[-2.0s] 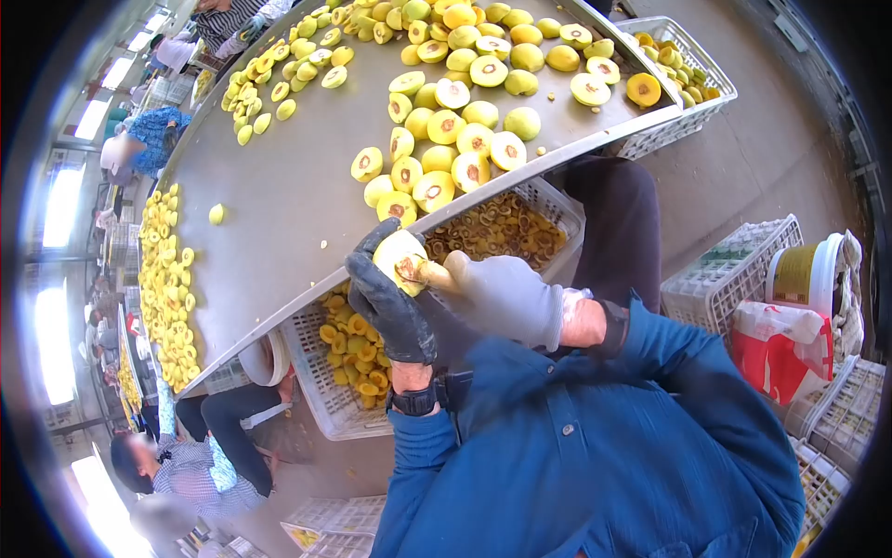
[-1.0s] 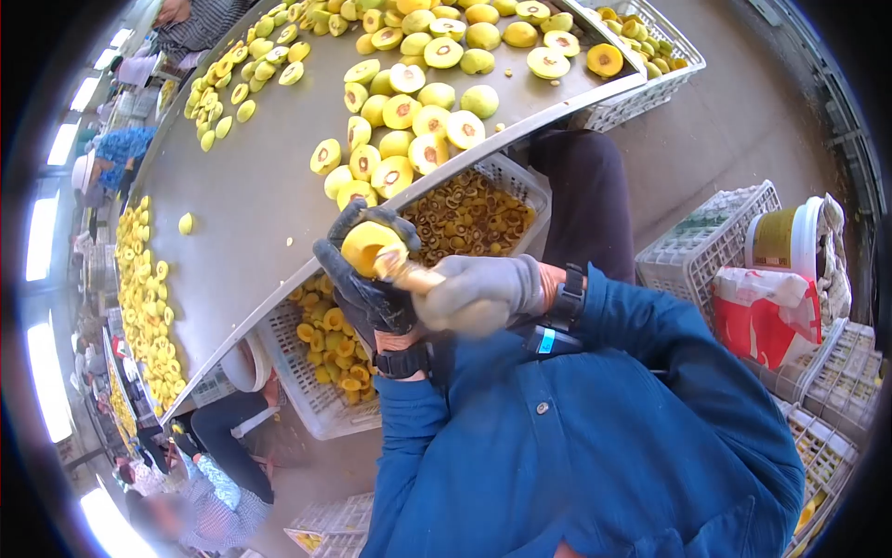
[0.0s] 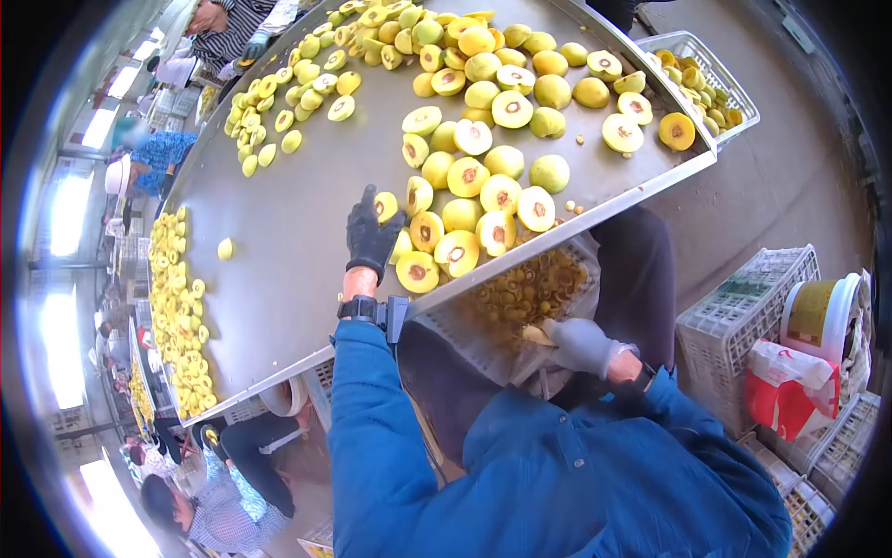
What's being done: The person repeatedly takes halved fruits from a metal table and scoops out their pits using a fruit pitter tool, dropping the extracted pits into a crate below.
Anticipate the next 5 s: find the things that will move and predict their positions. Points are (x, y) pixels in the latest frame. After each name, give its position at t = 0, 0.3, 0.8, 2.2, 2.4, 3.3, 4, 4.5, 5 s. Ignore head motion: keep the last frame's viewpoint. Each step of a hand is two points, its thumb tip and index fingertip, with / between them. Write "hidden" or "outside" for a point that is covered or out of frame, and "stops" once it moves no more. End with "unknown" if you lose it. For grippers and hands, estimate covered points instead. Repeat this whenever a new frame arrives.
wooden-handled fruit pitter: (537, 335) (494, 269) (477, 379) (490, 380) (489, 375) (502, 364) (506, 362) (522, 381) (520, 397)
yellow peach half: (383, 208) (447, 304) (431, 430) (513, 447) (518, 439) (538, 423) (532, 422) (554, 436) (573, 450)
peach pit: (379, 209) (440, 305) (440, 428) (521, 447) (525, 439) (543, 422) (538, 423) (557, 440) (548, 443)
left hand: (403, 218)/(367, 185) (463, 306)/(419, 246) (431, 413)/(403, 344) (419, 405)/(429, 336) (425, 399)/(424, 333) (459, 381)/(446, 329) (458, 383)/(456, 324) (470, 383)/(499, 326) (502, 404)/(515, 353)
right hand: (536, 339)/(548, 333) (484, 299)/(479, 286) (474, 404)/(494, 383) (500, 405)/(512, 388) (498, 405)/(508, 382) (512, 397)/(521, 378) (519, 391)/(526, 369) (527, 411)/(532, 395) (533, 426)/(532, 416)

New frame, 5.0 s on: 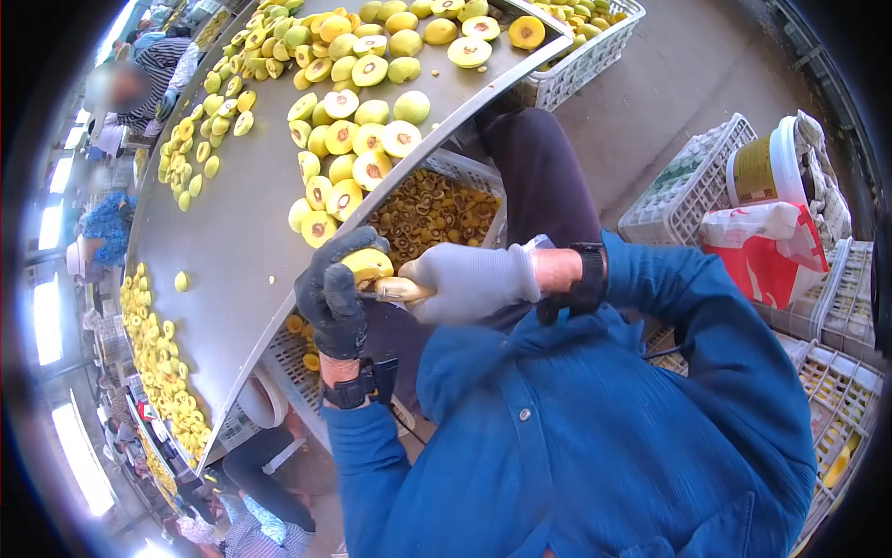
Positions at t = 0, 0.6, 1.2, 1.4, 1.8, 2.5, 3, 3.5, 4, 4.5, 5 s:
wooden-handled fruit pitter: (396, 289) (411, 248) (349, 278) (341, 290) (454, 250) (355, 200) (361, 272) (380, 273) (363, 272) stops
yellow peach half: (365, 266) (328, 272) (352, 323) (326, 330) (288, 363) hidden hidden hidden hidden hidden hidden
yellow peach half: (319, 229) (319, 229) (319, 229) (319, 229) (319, 229) (325, 233) (330, 272) (350, 273) (332, 263) (331, 258) (322, 258)
peach pit: (368, 285) (411, 260) hidden hidden hidden hidden hidden hidden hidden hidden hidden
peach pit: (318, 230) (318, 230) (318, 230) (318, 230) (318, 230) (325, 233) (332, 272) (354, 277) (336, 268) (335, 261) (327, 259)
left hand: (331, 266)/(361, 236) (295, 284)/(322, 248) (371, 330)/(338, 292) (303, 352)/(312, 302) (269, 362)/(267, 346) (313, 228)/(294, 214) (288, 280)/(302, 246) (304, 270)/(321, 246) (281, 265)/(298, 239) (284, 263)/(300, 234) (281, 274)/(287, 236)
right hand: (416, 315)/(420, 310) (418, 271)/(428, 257) (361, 302)/(373, 314) (357, 315)/(370, 324) (458, 264)/(467, 249) (351, 226)/(361, 207) (373, 286)/(383, 267) (402, 288)/(405, 271) (380, 290)/(386, 271) (382, 290)/(388, 271) (378, 293)/(377, 269)

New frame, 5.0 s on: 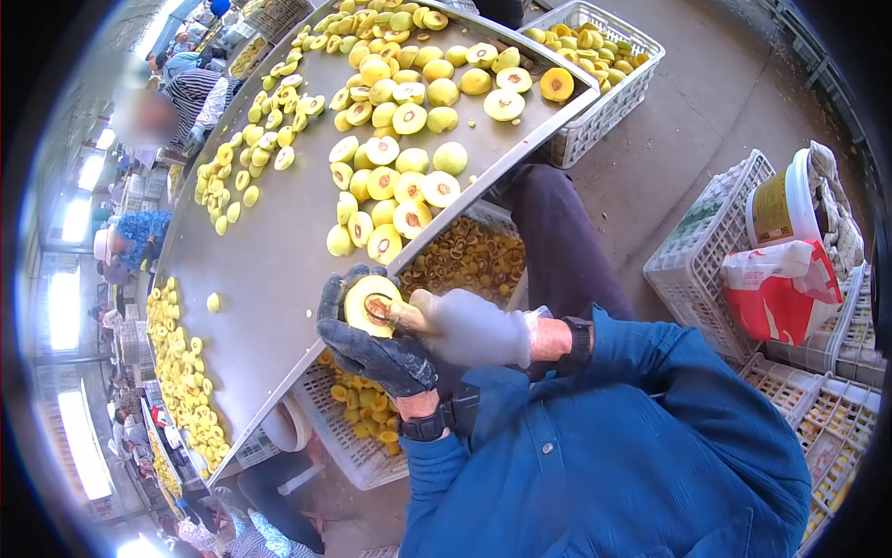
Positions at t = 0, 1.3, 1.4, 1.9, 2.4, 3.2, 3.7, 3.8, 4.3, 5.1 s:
wooden-handled fruit pitter: (407, 315) (423, 333) (437, 309) (490, 297) (474, 287) (396, 318) (402, 301) (402, 306) (399, 323) (413, 309)
yellow peach half: (372, 306) (362, 308) (347, 311) hidden hidden hidden hidden hidden hidden hidden
yellow peach half: (340, 240) (340, 240) (340, 240) (340, 240) (332, 256) (362, 311) (363, 288) (363, 297) (369, 316) (386, 304)
peach pit: (378, 307) (402, 334) (422, 310) hidden hidden hidden hidden hidden hidden hidden
peach pit: hidden hidden hidden hidden hidden (362, 315) (369, 290) (363, 301) (368, 324) (387, 305)
left hand: (335, 318)/(339, 282) (325, 315)/(342, 283) (315, 321)/(329, 287) (304, 337)/(285, 331) (325, 251)/(325, 240) (319, 322)/(341, 285) (336, 308)/(335, 274) (328, 314)/(332, 276) (315, 320)/(346, 286) (354, 303)/(370, 278)
right hand: (420, 339)/(420, 316) (435, 345)/(432, 335) (457, 318)/(449, 310) (504, 302)/(505, 296) (480, 304)/(483, 286) (410, 334)/(405, 320) (400, 334)/(401, 324) (403, 334)/(404, 326) (411, 336)/(421, 322) (431, 331)/(431, 312)

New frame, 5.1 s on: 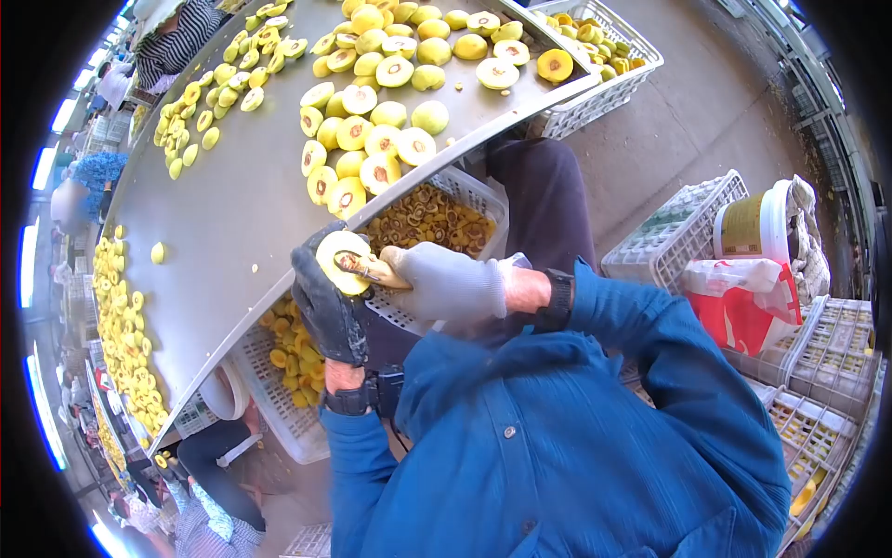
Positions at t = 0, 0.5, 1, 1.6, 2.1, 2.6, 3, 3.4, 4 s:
wooden-handled fruit pitter: (375, 269) (391, 269) (399, 279) (398, 301) (392, 281) (373, 237) (367, 246) (372, 267) (417, 257)
yellow peach half: (344, 261) (363, 268) (368, 266) (364, 282) (347, 283) (343, 265) (335, 279) (366, 323) (325, 311)
peach pit: (347, 261) (370, 269) (374, 271) (375, 297) (404, 319) hidden hidden hidden hidden
left hand: (311, 255)/(330, 230) (332, 276)/(345, 255) (321, 243)/(361, 226) (325, 277)/(356, 251) (312, 288)/(340, 252) (314, 272)/(340, 241) (302, 301)/(345, 252) (372, 335)/(371, 286) (267, 334)/(296, 279)
right hand: (393, 295)/(395, 274) (424, 281)/(419, 262) (413, 307)/(412, 298) (411, 329)/(411, 321) (402, 297)/(404, 279) (370, 258)/(377, 274) (369, 278)/(372, 284) (378, 305)/(388, 311) (424, 283)/(432, 279)

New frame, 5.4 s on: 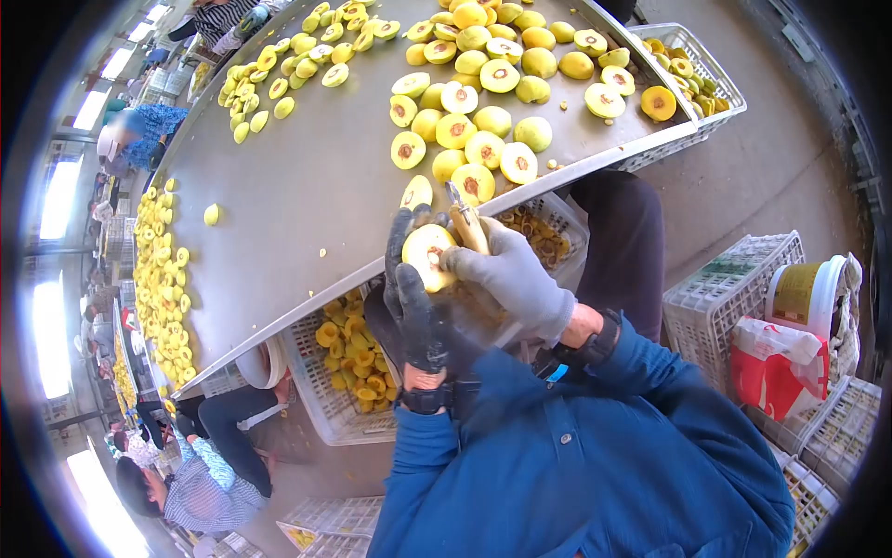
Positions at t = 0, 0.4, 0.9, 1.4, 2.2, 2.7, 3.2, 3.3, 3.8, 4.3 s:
wooden-handled fruit pitter: (468, 226) (476, 298) (481, 303) (488, 289) (493, 330) (500, 286) (518, 279) (525, 280) (466, 241) (468, 295)
yellow peach half: (428, 257) (433, 288) (448, 286) (462, 284) (483, 317) (419, 300) hidden hidden hidden hidden
yellow peach half: (417, 194) (417, 194) (417, 194) (417, 194) (417, 194) (417, 194) (417, 194) (432, 200) (423, 260) (445, 299)
peach pit: (436, 258) (440, 288) (452, 290) (471, 288) (477, 325) (485, 287) hidden hidden hidden hidden
peach pit: hidden (427, 208) (427, 208) (427, 208) (427, 208) (427, 208) (427, 208) (430, 201) (423, 263) (452, 303)
left hand: (427, 255)/(408, 224) (402, 275)/(425, 244) (444, 352)/(433, 318) (448, 283)/(451, 251) (445, 298)/(483, 279) (381, 300)/(400, 270) (402, 217)/(378, 198) (432, 202)/(413, 182) (382, 255)/(396, 216) (411, 309)/(420, 254)
right hand: (447, 255)/(448, 230) (478, 318)/(491, 295) (510, 329)/(509, 302) (507, 321)/(509, 301) (506, 354)/(496, 336) (498, 302)/(501, 291) (525, 294)/(534, 281) (527, 293)/(535, 280) (454, 269)/(455, 266) (479, 320)/(494, 300)

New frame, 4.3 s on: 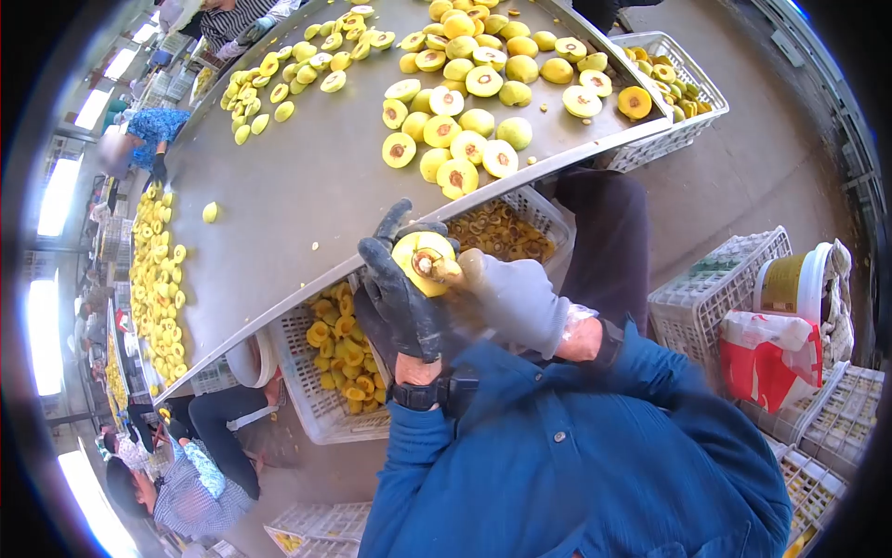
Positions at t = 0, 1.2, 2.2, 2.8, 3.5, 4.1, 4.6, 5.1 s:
wooden-handled fruit pitter: (447, 271) (449, 302) (499, 234) (436, 259) (435, 280) (451, 302) (468, 280) (508, 279)
yellow peach half: (397, 149) (397, 149) (401, 160) (402, 249) (404, 256) (422, 263) (390, 259) hidden
peach pit: (396, 151) (396, 151) hidden (407, 252) (408, 264) (419, 283) (452, 260) hidden
left hand: (391, 271)/(402, 229) (372, 255)/(412, 221) (411, 155)/(400, 147) (364, 246)/(383, 215) (367, 242)/(387, 219) (381, 256)/(429, 227) (348, 262)/(383, 232) (357, 219)/(344, 200)
right hand: (458, 295)/(472, 274) (452, 332)/(448, 327) (494, 250)/(503, 238) (442, 280)/(457, 264) (443, 306)/(448, 288) (465, 341)/(461, 337) (475, 310)/(476, 318) (513, 293)/(521, 285)

